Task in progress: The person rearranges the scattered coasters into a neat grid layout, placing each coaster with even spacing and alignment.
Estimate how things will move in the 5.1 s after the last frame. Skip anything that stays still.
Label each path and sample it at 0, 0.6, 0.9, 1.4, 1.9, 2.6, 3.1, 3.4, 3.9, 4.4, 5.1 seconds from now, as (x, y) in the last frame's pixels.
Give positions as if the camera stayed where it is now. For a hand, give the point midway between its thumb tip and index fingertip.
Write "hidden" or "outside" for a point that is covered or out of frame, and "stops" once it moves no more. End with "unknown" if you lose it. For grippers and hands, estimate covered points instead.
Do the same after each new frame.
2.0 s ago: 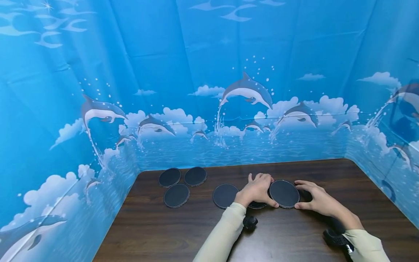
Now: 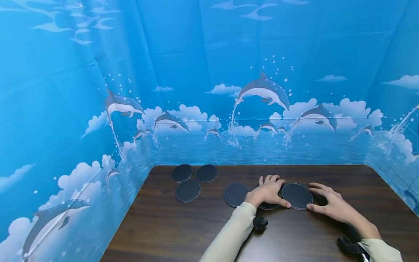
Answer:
round black coaster: (188, 191) (188, 191) (188, 191) (188, 191) (188, 191) (188, 191) (188, 191) (188, 191) (188, 191) (188, 191) (203, 187)
left hand: (283, 192) (262, 179) (247, 179) (221, 179) (200, 181) (182, 191) (176, 192) (175, 193) (176, 193) (176, 192) (191, 189)
right hand: (301, 196) (292, 189) (282, 186) (256, 185) (228, 184) (207, 184) (200, 190) (195, 193) (190, 194) (190, 192) (206, 190)

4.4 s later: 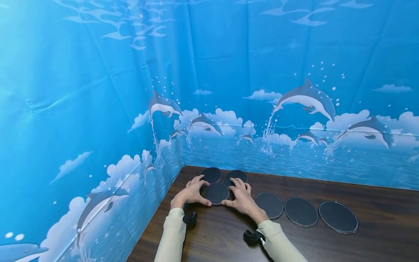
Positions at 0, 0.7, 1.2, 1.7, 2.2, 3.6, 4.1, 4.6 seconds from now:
round black coaster: (217, 194) (233, 192) (252, 197) (264, 204) (270, 215) (267, 237) stops
left hand: (206, 193) (221, 192) (239, 197) (251, 203) (254, 214) (249, 235) unknown
right hand: (220, 195) (237, 194) (256, 200) (270, 206) (275, 217) (275, 241) stops

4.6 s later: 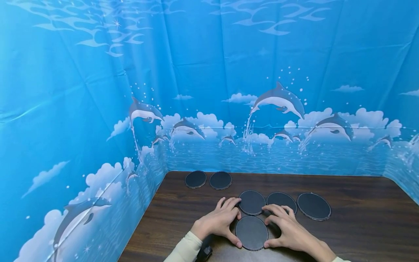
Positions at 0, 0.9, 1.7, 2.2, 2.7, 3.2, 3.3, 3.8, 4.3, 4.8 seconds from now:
round black coaster: (221, 180) (221, 180) (221, 180) (221, 180) (221, 180) (221, 179) (221, 180) (224, 179) (235, 182) (249, 187)
left hand: (235, 232) (215, 207) (209, 191) (208, 185) (209, 181) (211, 182) (211, 183) (214, 181) (224, 183) (237, 188)
right hand: (259, 235) (248, 213) (233, 192) (229, 188) (226, 184) (225, 181) (225, 181) (229, 182) (240, 184) (255, 189)

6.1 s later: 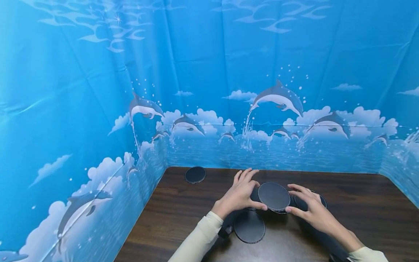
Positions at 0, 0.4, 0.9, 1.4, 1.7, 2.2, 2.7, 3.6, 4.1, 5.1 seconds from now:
round black coaster: (274, 196) (283, 209) (286, 222) (287, 231) (287, 231) (285, 230) (284, 230) stops
left hand: (258, 198) (266, 211) (269, 225) (269, 231) (269, 228) (266, 231) (265, 232) (247, 214) (218, 195) (194, 180)
right hand: (280, 200) (289, 214) (293, 227) (295, 235) (293, 233) (291, 234) (291, 234) (281, 210) (259, 193) (239, 187)

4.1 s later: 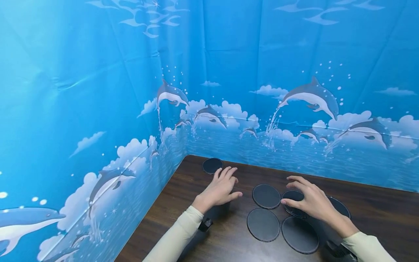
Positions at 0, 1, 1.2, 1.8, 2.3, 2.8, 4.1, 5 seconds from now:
left hand: (235, 189) (212, 171) (211, 169) (205, 169) (202, 172) (202, 169) (203, 168) (206, 167)
right hand: (278, 193) (258, 185) (254, 184) (244, 184) (233, 178) (227, 176) (216, 169) (221, 167)

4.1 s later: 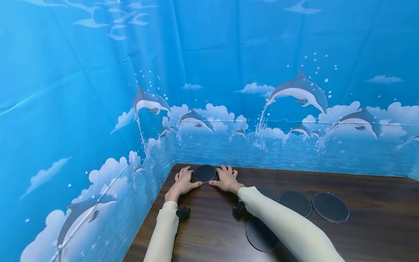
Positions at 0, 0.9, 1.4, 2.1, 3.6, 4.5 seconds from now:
round black coaster: (204, 173) (208, 172) (224, 169) (256, 172) (324, 211) (351, 247)
left hand: (193, 177) (196, 176) (212, 173) (242, 175) (300, 215) (323, 249)
right hand: (207, 176) (212, 174) (228, 171) (261, 173) (331, 212) (362, 249)

